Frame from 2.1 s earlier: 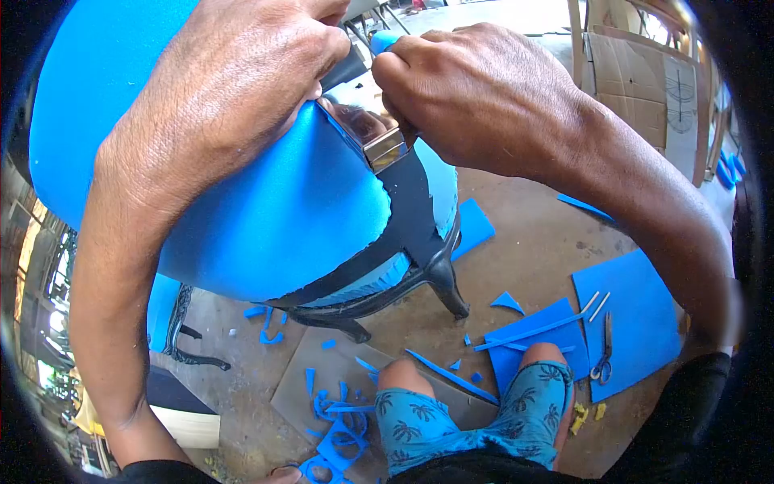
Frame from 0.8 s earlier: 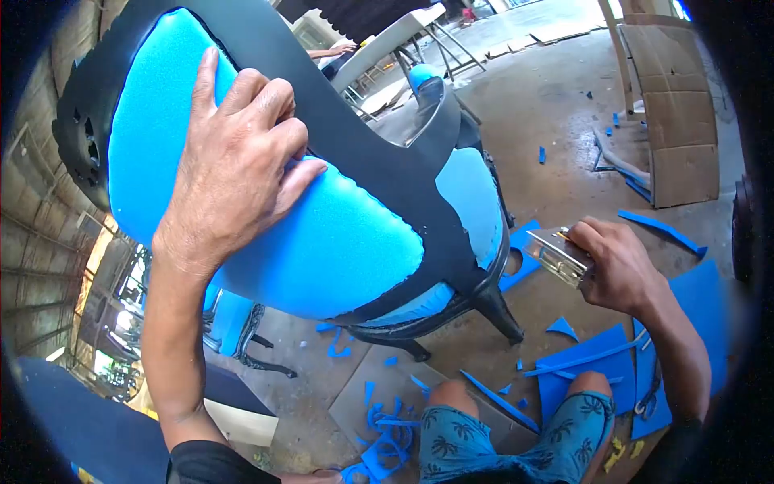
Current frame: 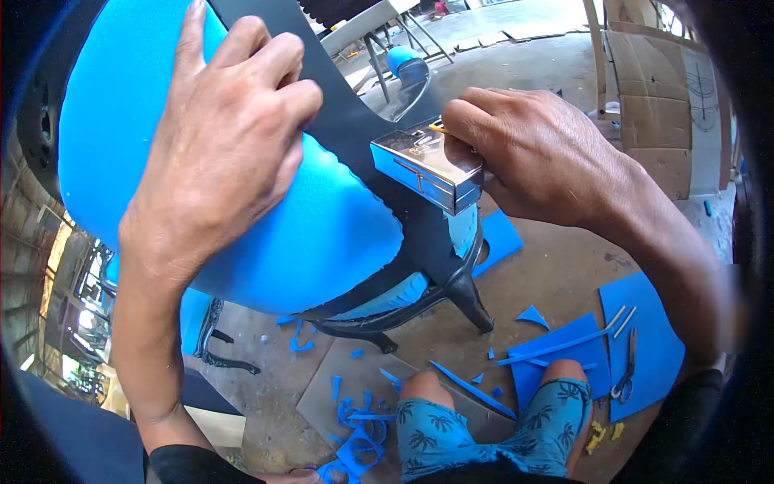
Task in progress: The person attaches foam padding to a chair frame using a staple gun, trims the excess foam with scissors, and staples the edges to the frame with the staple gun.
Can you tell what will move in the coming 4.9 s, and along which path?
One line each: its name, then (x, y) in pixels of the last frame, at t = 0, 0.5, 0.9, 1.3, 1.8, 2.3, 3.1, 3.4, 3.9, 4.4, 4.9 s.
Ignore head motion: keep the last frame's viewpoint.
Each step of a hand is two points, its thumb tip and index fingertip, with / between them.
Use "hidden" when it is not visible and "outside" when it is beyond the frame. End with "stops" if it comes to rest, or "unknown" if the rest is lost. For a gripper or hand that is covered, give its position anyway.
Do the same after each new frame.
metal staple gun: (429, 166) (468, 174) (430, 174) (482, 218) (520, 384) (524, 379) (666, 309) (668, 335) stops
large metal scissors: (629, 369) (629, 369) (629, 369) (629, 369) (629, 369) (629, 369) (629, 369) (626, 377) (622, 376) (613, 335) (580, 365)
left hand: (287, 127)/(288, 121) (291, 147)/(298, 134) (295, 131)/(293, 115) (295, 143)/(305, 97) (220, 83)/outside (430, 251)/(459, 212) (515, 366)/(518, 362) (540, 353)/(536, 350) (478, 351)/(474, 347) (471, 403)/(470, 389) (184, 331)/(224, 345)
right hand: (476, 148)/(480, 138) (517, 168)/(506, 152) (481, 157)/(478, 146) (514, 234)/(515, 212) (513, 380)/(513, 379) (518, 369)/(516, 372) (660, 327)/(673, 320) (612, 390)/(617, 389) (610, 387)/(608, 390) (627, 335)/(623, 338) (573, 380)/(568, 384)

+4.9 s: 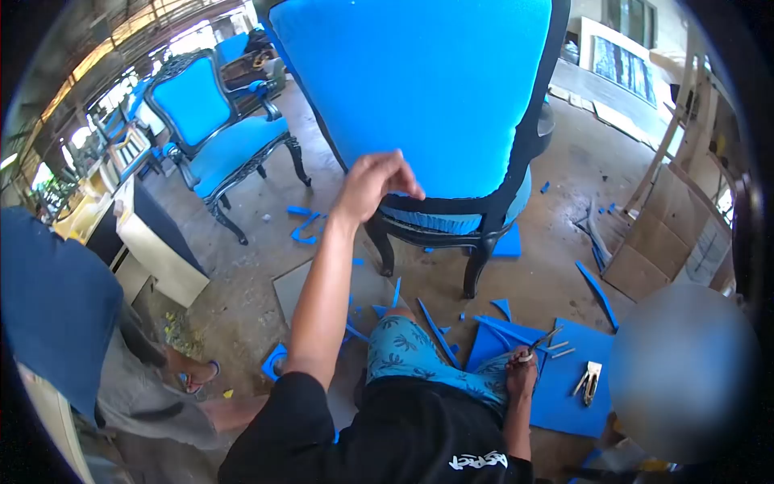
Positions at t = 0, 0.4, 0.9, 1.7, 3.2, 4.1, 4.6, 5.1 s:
large metal scissors: (535, 346) (529, 340) (512, 327) (494, 209) (495, 177) (491, 173) stops
left hand: (394, 154)/(410, 178) (388, 118)/(412, 124) (393, 138)/(396, 141) (531, 118)/(543, 111) (526, 121)/(539, 116) (526, 109)/(539, 106) (535, 122)/(533, 119) (539, 122)/(535, 117)
right hand: (527, 352)/(523, 354) (518, 349)/(513, 354) (501, 341)/(499, 342) (511, 245)/(511, 242) (515, 210)/(520, 206) (509, 207)/(516, 206) stops

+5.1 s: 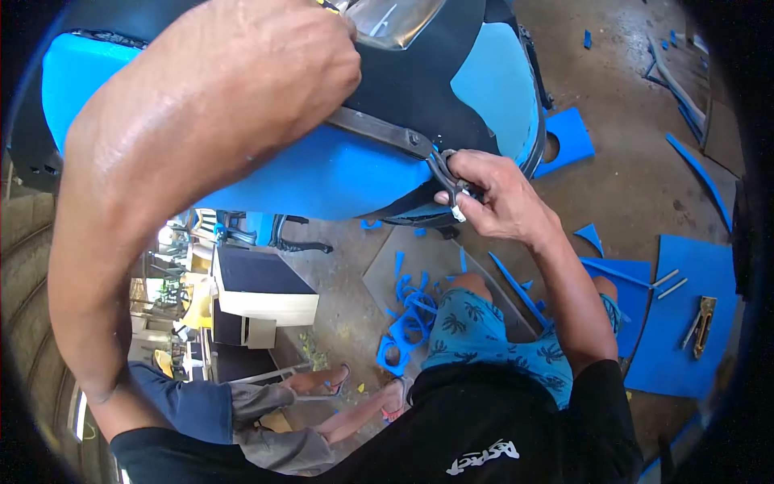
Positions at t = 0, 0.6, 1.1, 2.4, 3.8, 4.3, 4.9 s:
large metal scissors: (409, 140) (407, 133) (398, 131) (383, 130) (365, 122) (350, 116) (347, 115)
left hand: (308, 77)/(299, 75) (299, 91)/(291, 89) (296, 88)/(291, 82) unknown
right hand: (458, 197)/(463, 185) (453, 193)/(463, 183) (446, 194)/(457, 180) (425, 195)/(440, 184) (401, 196)/(425, 184) (385, 201)/(414, 183) (390, 196)/(406, 180)

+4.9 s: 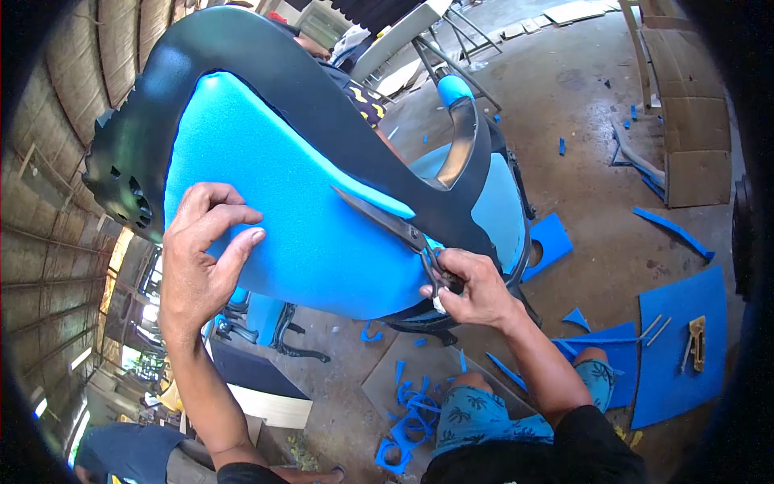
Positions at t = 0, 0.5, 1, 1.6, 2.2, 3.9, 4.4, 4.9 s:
large metal scissors: (408, 232) (399, 227) (401, 225) (388, 221) (385, 219) (371, 204) (370, 195) (367, 197)
right hand: (434, 289)/(445, 278) (418, 291)/(440, 277) (422, 281)/(439, 273) (406, 288)/(428, 277) (400, 289)/(426, 277) (384, 276)/(411, 269) (385, 263)/(410, 262) (380, 266)/(407, 263)

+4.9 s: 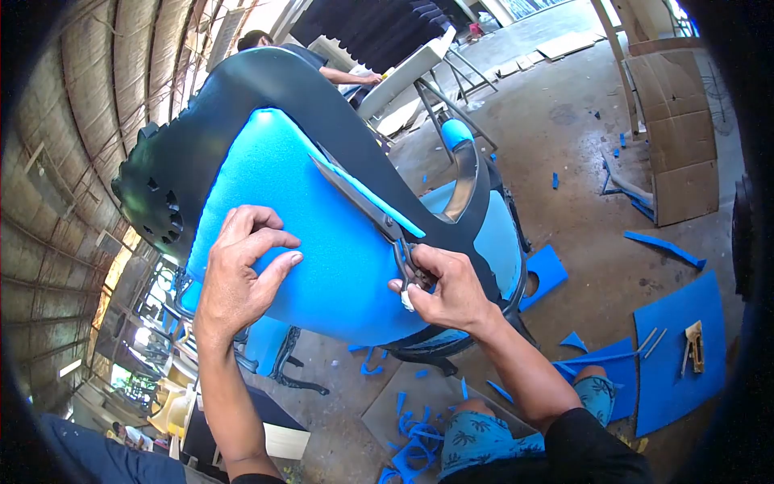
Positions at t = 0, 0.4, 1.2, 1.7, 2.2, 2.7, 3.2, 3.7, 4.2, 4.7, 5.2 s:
large metal scissors: (387, 225) (386, 218) (554, 364) (559, 361) (534, 347) (535, 308) (611, 331) (597, 334) (596, 333) (535, 322) (457, 287)
right hand: (398, 285)/(421, 282) (400, 278)/(419, 277) (544, 376)/(545, 387) (548, 375)/(548, 385) (531, 364)/(534, 362) (539, 346)/(547, 345) (597, 345)/(601, 350) (588, 345)/(594, 339) (584, 348)/(595, 347) (543, 345)/(541, 339) (489, 322)/(498, 304)

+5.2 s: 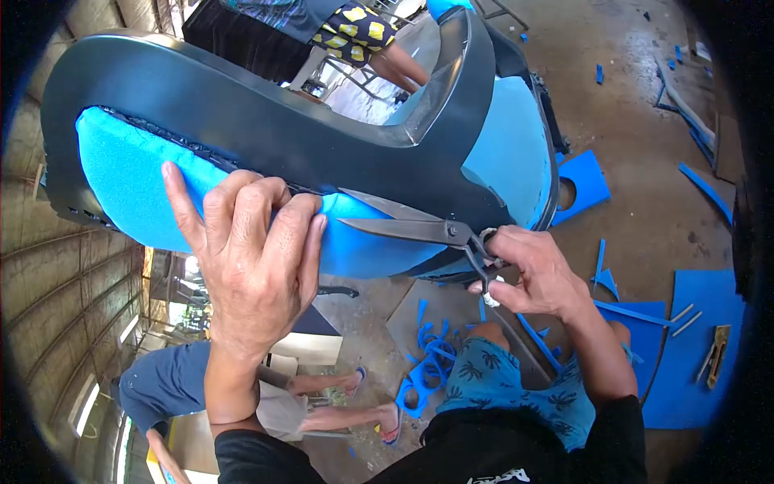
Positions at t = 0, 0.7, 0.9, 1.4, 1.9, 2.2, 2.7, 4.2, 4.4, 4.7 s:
large metal scissors: (441, 231) (429, 215) (428, 215) (425, 228) (414, 219) (415, 218) (412, 230) (410, 219) (411, 222) (398, 227)
left hand: (311, 219)/(306, 205) (280, 212)/(290, 186) (269, 209)/(278, 186) (270, 208)/(274, 186) (273, 226)/(268, 211) (272, 219)/(267, 201) (222, 189)/(218, 167) (314, 187)/(307, 170) (319, 181)/(312, 167) (317, 179)/(309, 166)
right hand: (482, 289)/(500, 263) (478, 264)/(495, 241) (476, 260)/(492, 242) (467, 278)/(482, 256) (459, 268)/(476, 240) (462, 263)/(474, 247) (446, 284)/(462, 261) (452, 272)/(460, 261) (448, 278)/(462, 263) (432, 292)/(453, 267)

